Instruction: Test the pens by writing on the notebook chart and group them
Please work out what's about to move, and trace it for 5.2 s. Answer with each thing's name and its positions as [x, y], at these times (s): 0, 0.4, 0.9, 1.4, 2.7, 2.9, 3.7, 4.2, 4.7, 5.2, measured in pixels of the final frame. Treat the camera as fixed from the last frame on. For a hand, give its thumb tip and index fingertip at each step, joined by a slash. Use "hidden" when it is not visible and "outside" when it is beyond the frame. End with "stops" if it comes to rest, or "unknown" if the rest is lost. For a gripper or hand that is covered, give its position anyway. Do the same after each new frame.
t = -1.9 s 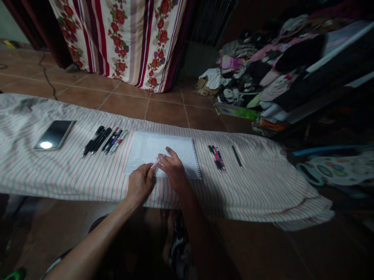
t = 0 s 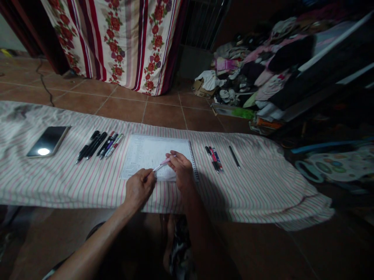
pink pen barrel: [155, 170] [151, 172] [152, 173] [151, 173] [148, 175] [147, 174] [145, 174] [146, 174] [146, 172] [143, 173]
pink pen top section: [168, 159] [182, 161] [182, 163] [179, 160] [182, 160] stops
thin white ink refill: hidden [159, 167] [159, 167] [158, 167] [155, 169] [154, 169] [152, 168] [152, 166] [153, 166] [166, 160]
left hand: [153, 173]/[155, 174] [152, 174]/[154, 175] [153, 174]/[153, 173] [153, 174]/[152, 173] [149, 175]/[150, 176] [148, 175]/[148, 175] [146, 174]/[146, 174] [147, 173]/[149, 174] [147, 172]/[147, 172] [143, 175]/[145, 170]
right hand: [170, 155]/[171, 152] [185, 154]/[186, 153] [185, 158]/[187, 151] [180, 160]/[176, 156] [166, 158]/[165, 160] [168, 157]/[167, 160] [168, 160]/[165, 158] [152, 168]/[154, 171] [155, 161]/[157, 165] [170, 154]/[172, 158]

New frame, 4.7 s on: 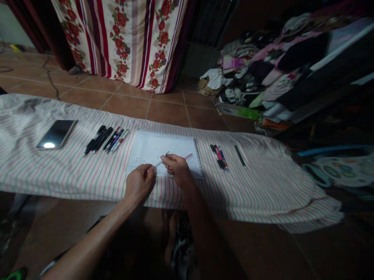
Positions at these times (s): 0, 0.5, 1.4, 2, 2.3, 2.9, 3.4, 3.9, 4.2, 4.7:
pink pen barrel: [152, 167] [149, 168] [146, 163] [147, 156] [147, 154] [143, 157] [138, 159] stops
thin white ink refill: [159, 162] [171, 156] [165, 157] [170, 156] [171, 157] [168, 157] [165, 156] [166, 157] [169, 155] [172, 154]
left hand: [153, 168]/[153, 168] [149, 171]/[150, 166] [146, 166]/[147, 161] [150, 160]/[152, 156] [150, 162]/[150, 154] [153, 165]/[153, 161] [153, 164]/[153, 162] stops
right hand: [161, 157]/[163, 161] [176, 151]/[178, 155] [170, 151]/[172, 155] [175, 150]/[178, 154] [175, 150]/[177, 154] [173, 150]/[175, 155] [170, 150]/[171, 155] [165, 153]/[165, 156] [167, 152]/[167, 156] [170, 151]/[169, 154]

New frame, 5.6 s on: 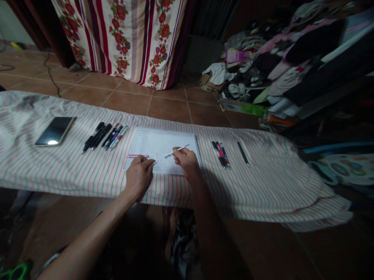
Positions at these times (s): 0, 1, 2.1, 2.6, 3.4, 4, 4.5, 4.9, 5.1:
thin white ink refill: [176, 152] [175, 152] [169, 150] stops
right hand: [173, 149]/[174, 151] [172, 151]/[172, 153] [166, 149]/[167, 151] stops

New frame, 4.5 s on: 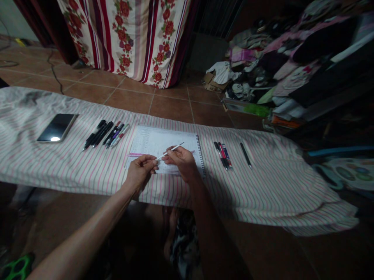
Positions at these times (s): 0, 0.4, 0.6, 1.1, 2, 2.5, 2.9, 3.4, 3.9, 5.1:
pink pen barrel: [137, 155] [137, 155] [137, 155] [137, 155] [137, 155] [137, 155] [137, 155] [137, 155] [137, 155] [147, 157]
left hand: [159, 162]/[156, 160] [159, 161]/[155, 159] [158, 161]/[154, 159] [158, 161]/[153, 160] [158, 159]/[153, 158] [157, 159]/[154, 159] [157, 158]/[156, 162] [155, 156]/[156, 164] [149, 154]/[155, 158] [148, 157]/[148, 156]

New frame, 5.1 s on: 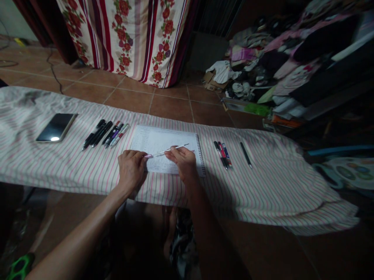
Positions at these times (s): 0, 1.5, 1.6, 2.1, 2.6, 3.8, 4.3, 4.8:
pink pen barrel: [146, 156] [151, 158] [151, 158] [153, 160] [149, 158] [139, 159] stops
thin white ink refill: [173, 150] [170, 150] [168, 150] [164, 151] [160, 149] [152, 147] [151, 150] [150, 150]
left hand: [147, 157]/[147, 156] [151, 159]/[152, 158] [151, 159]/[152, 158] [152, 159]/[155, 159] [152, 159]/[153, 156] [146, 155]/[148, 154] stops
right hand: [170, 147]/[171, 151] [166, 149]/[167, 151] [164, 149]/[166, 152] [158, 152]/[156, 155] [156, 150]/[153, 156] [149, 150]/[145, 145] [150, 151]/[147, 152] [149, 151]/[146, 154]

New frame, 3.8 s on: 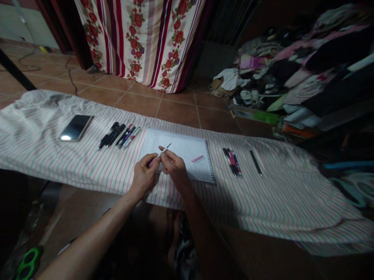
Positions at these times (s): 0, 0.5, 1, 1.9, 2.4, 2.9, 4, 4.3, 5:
thin white ink refill: [164, 151] [163, 154] [163, 154] [155, 151] [158, 154] [157, 153] [165, 162] stops
left hand: [159, 158]/[160, 158] [161, 160]/[162, 158] [159, 160]/[161, 158] [154, 157]/[154, 159] [157, 160]/[157, 159] [156, 160]/[156, 160] [160, 167]/[162, 167] [160, 167]/[162, 168] [161, 168]/[163, 172]
right hand: [162, 153]/[158, 149] [163, 154]/[160, 155] [162, 154]/[159, 157] [187, 158]/[184, 156] [181, 161]/[176, 157] [180, 160]/[177, 160] [181, 156]/[178, 155] [179, 158]/[177, 157] [178, 160]/[175, 159]

